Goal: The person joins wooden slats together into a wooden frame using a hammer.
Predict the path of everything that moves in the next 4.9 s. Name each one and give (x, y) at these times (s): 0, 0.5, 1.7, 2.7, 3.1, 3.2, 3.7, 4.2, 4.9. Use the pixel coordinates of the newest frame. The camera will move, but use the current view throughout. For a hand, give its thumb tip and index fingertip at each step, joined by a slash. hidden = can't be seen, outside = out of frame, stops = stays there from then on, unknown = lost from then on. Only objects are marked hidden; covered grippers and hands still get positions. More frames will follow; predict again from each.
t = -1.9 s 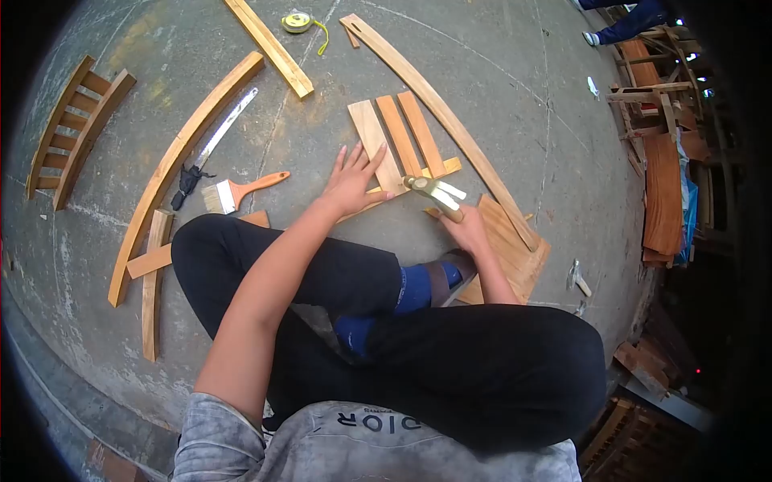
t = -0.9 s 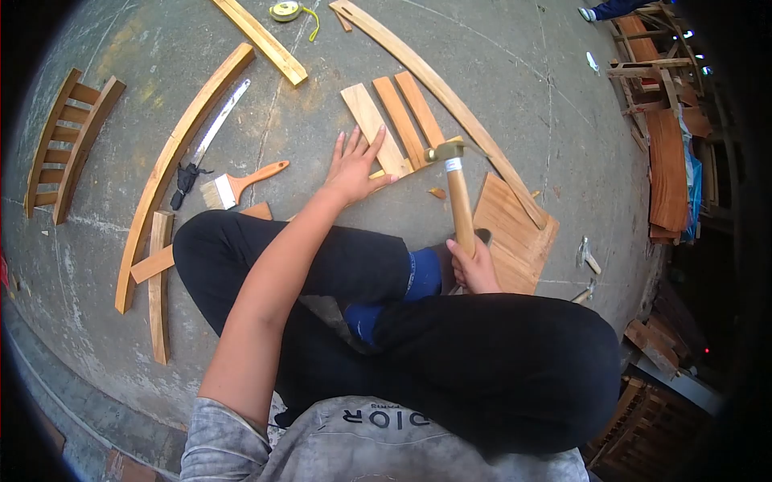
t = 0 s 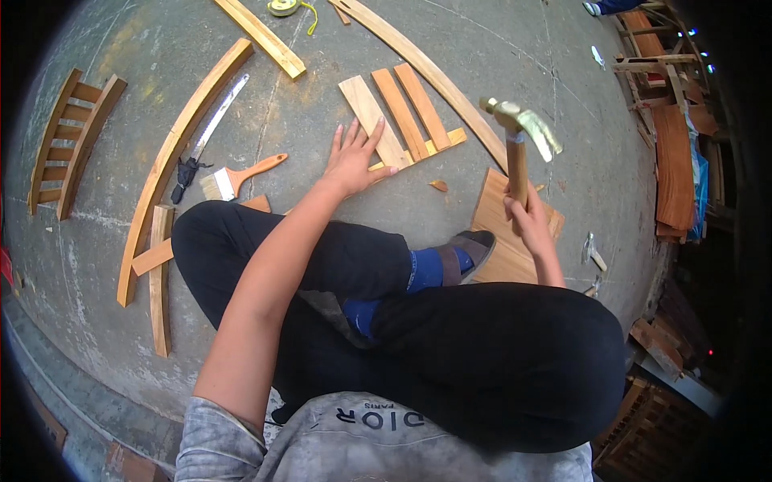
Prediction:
claw hammer with wooden handle: (516, 157) (463, 175) (460, 179) (469, 169) (461, 175) (460, 176) (453, 186) (461, 183) (469, 182)
right hand: (507, 198)/(506, 191) (474, 193)/(480, 187) (469, 203)/(474, 197) (471, 199)/(476, 195) (470, 203)/(474, 198) (468, 203)/(472, 199) (462, 212)/(467, 208) (466, 207)/(470, 205) (469, 207)/(475, 205)

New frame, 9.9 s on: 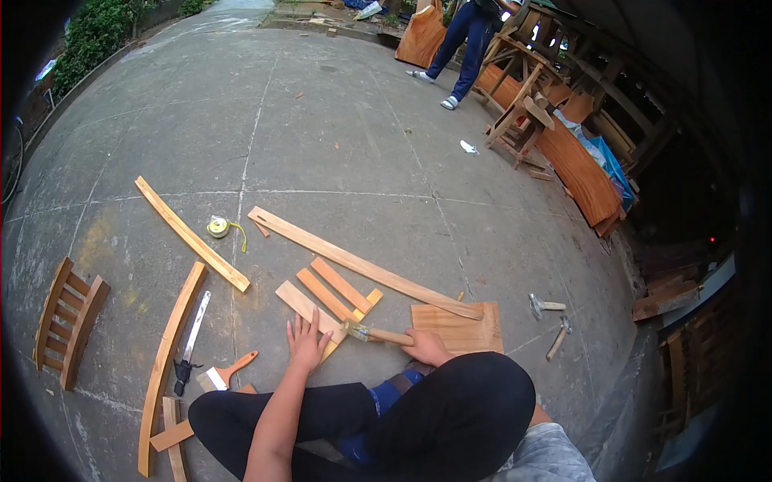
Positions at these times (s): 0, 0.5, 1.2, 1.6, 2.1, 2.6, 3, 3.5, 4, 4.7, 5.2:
claw hammer with wooden handle: (382, 335) (380, 337) (380, 336) (378, 334) (378, 318) (381, 325) (383, 329) (384, 324) (372, 324) (359, 307) (350, 279)
wooden rail with three slats: (328, 304) (328, 304) (327, 304) (330, 308) (326, 305) (328, 304) (330, 306) (329, 303) (331, 310) (331, 305) (307, 278)
long curved plank with a slot: (358, 265) (358, 265) (358, 265) (358, 265) (358, 265) (358, 265) (358, 265) (358, 265) (358, 265) (358, 265) (359, 247)
right hand: (402, 347)/(406, 340) (400, 346)/(405, 336) (393, 347)/(405, 341) (398, 345)/(393, 326) (388, 332)/(393, 327) (391, 337)/(396, 332) (393, 338)/(394, 331) (394, 337)/(395, 330) (370, 342)/(369, 340) (353, 320)/(353, 310) (345, 287)/(344, 285)

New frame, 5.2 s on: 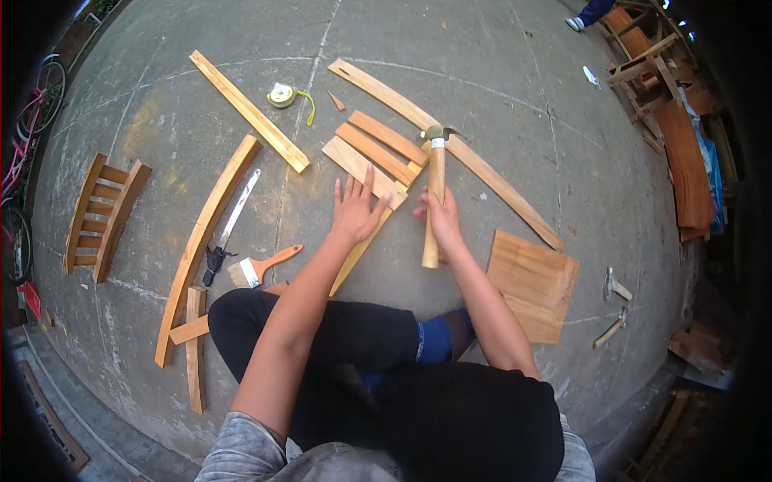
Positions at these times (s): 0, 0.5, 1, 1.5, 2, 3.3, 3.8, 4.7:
claw hammer with wooden handle: (435, 183) (420, 232) (428, 225) (433, 215) (425, 223) (420, 221) (440, 215) (444, 213)
right hand: (427, 192)/(426, 187) (411, 252)/(420, 245) (416, 250)/(428, 239) (418, 242)/(430, 231) (412, 246)/(425, 238) (409, 243)/(418, 241) (423, 233)/(427, 240) (424, 230)/(428, 235)

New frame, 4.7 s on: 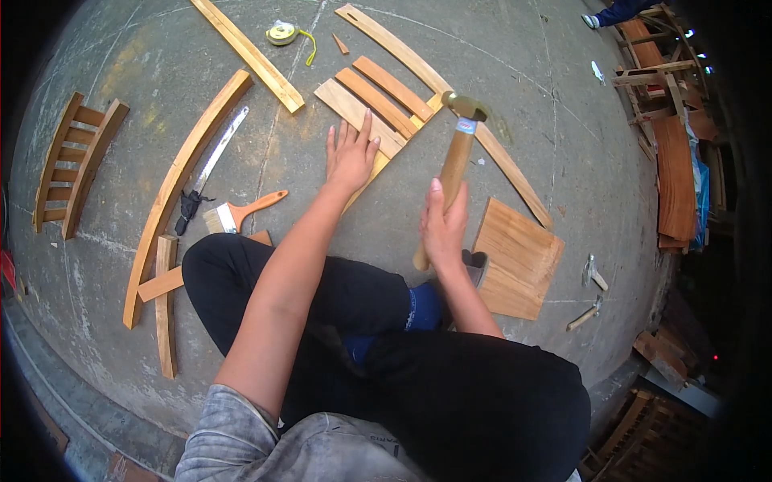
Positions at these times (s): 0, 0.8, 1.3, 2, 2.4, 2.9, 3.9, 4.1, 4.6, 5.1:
claw hammer with wooden handle: (452, 169) (455, 161) (454, 161) (425, 181) (433, 178) (415, 182) (415, 187) (439, 163) (458, 158) (469, 153)
right hand: (430, 184)/(431, 190) (439, 180)/(442, 184) (431, 183)/(437, 187) (416, 199)/(426, 202) (419, 194)/(427, 195) (406, 197)/(417, 201) (411, 200)/(422, 204) (425, 186)/(432, 192) (437, 179)/(441, 189) (449, 170)/(449, 182)

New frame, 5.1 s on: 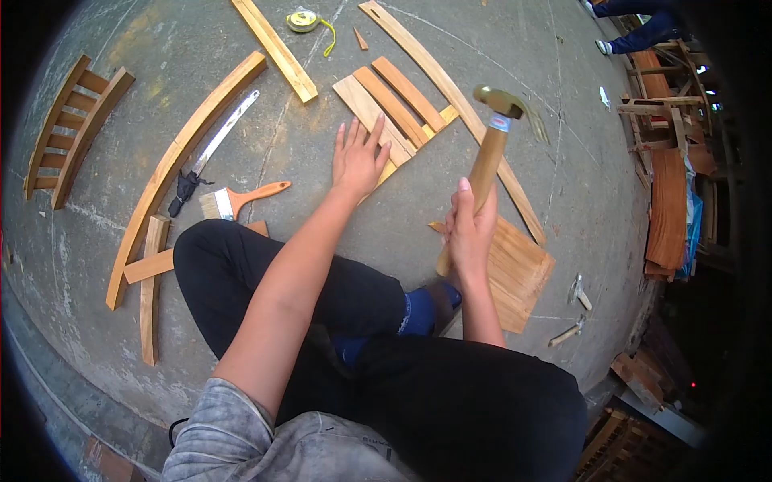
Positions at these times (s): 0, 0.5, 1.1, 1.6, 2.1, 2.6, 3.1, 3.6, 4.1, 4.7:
claw hammer with wooden handle: (485, 166) (441, 196) (425, 197) (430, 195) (451, 183) (435, 180) (454, 182) (469, 175) (491, 176) (478, 184)
left hand: (389, 145)/(380, 115) (371, 119)/(360, 94) (375, 118)/(371, 93) (374, 119)/(365, 97) (376, 120)/(367, 98) (375, 121)/(367, 100) (373, 118)/(364, 95) (375, 119)/(366, 89) stops
right hand: (463, 181)/(461, 193) (428, 205)/(430, 219) (415, 209)/(418, 222) (420, 209)/(423, 221) (439, 198)/(443, 208) (443, 198)/(451, 201) (453, 204)/(458, 195) (462, 197)/(466, 195) (472, 197)/(479, 200) (468, 196)/(477, 207)

